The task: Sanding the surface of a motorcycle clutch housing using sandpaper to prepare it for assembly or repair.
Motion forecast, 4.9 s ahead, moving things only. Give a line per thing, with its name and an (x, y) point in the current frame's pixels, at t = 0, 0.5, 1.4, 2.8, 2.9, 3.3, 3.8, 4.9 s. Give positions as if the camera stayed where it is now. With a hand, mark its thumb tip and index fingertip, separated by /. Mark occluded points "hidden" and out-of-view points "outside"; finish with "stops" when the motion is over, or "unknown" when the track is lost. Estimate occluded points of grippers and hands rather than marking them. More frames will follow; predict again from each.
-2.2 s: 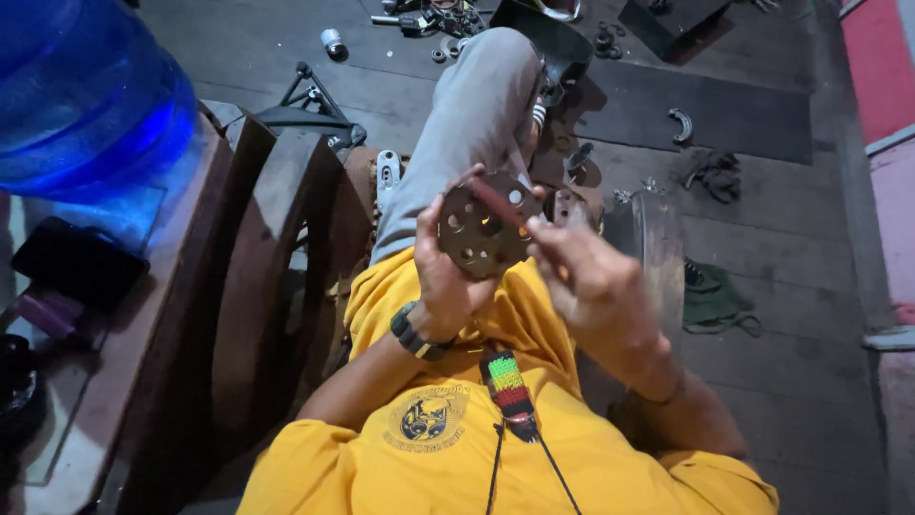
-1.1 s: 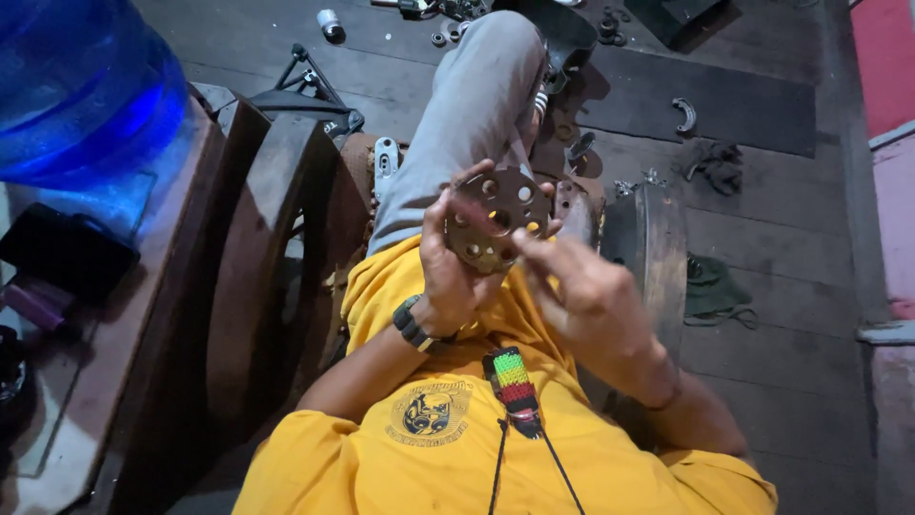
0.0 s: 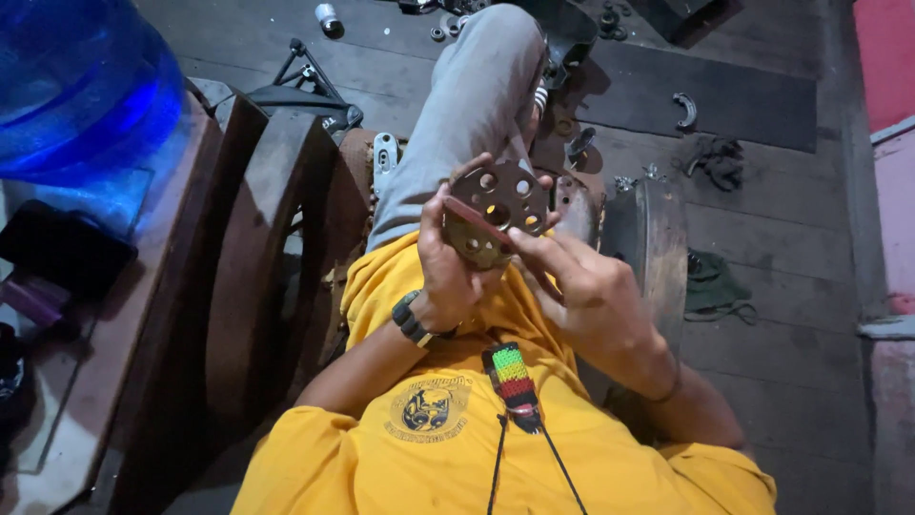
thin red stick-shaped sanding tool: (500, 237) (516, 225) (510, 222) (536, 219) (533, 216) (531, 211) (527, 208) (509, 223)
left hand: (436, 170)/(483, 155) (438, 168)/(483, 151) (439, 161)/(498, 159) (443, 174)/(485, 151) (444, 178)/(485, 156) (445, 182)/(481, 160) (449, 187)/(487, 163) (441, 168)/(473, 167)
right hand: (528, 259)/(522, 240) (532, 250)/(529, 234) (529, 250)/(528, 234) (541, 244)/(543, 228) (539, 242)/(542, 227) (540, 241)/(542, 222) (542, 241)/(542, 223) (532, 250)/(529, 230)

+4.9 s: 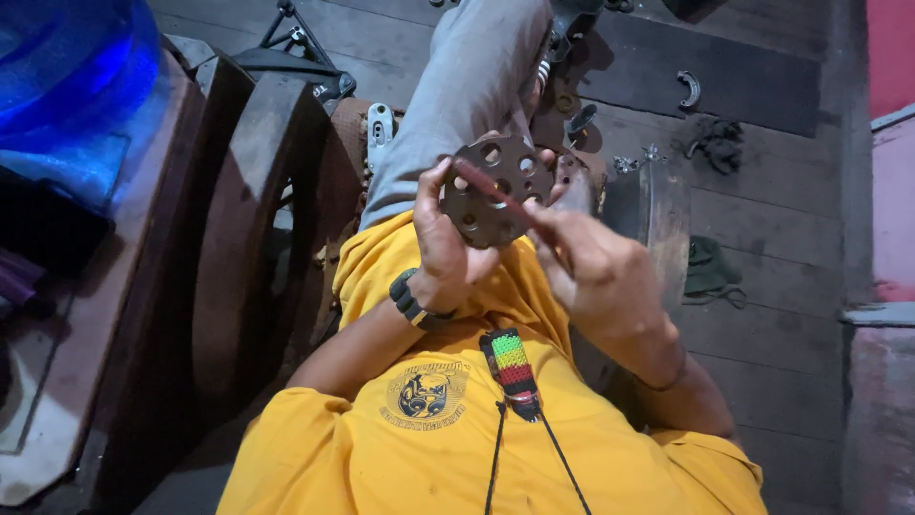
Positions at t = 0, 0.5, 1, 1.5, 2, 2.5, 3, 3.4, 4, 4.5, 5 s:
thin red stick-shaped sanding tool: (512, 206) (505, 207) (504, 217) (541, 180) (537, 176) (518, 197) (518, 204) (515, 206) (527, 202) (508, 214) (512, 211)
left hand: (442, 144)/(476, 144) (445, 149)/(477, 142) (442, 148)/(481, 140) (446, 174)/(475, 161) (454, 169)/(503, 122) (432, 153)/(497, 126) (443, 161)/(507, 132) (447, 163)/(511, 134) (447, 165)/(508, 140) (446, 168)/(512, 141) (448, 165)/(518, 141)
right hand: (535, 234)/(533, 213) (536, 237)/(527, 216) (537, 242)/(532, 223) (535, 223)/(549, 180) (499, 259)/(553, 154) (540, 221)/(532, 181) (546, 234)/(538, 197) (545, 241)/(532, 199) (547, 231)/(541, 199) (543, 249)/(528, 205) (548, 241)/(534, 200)

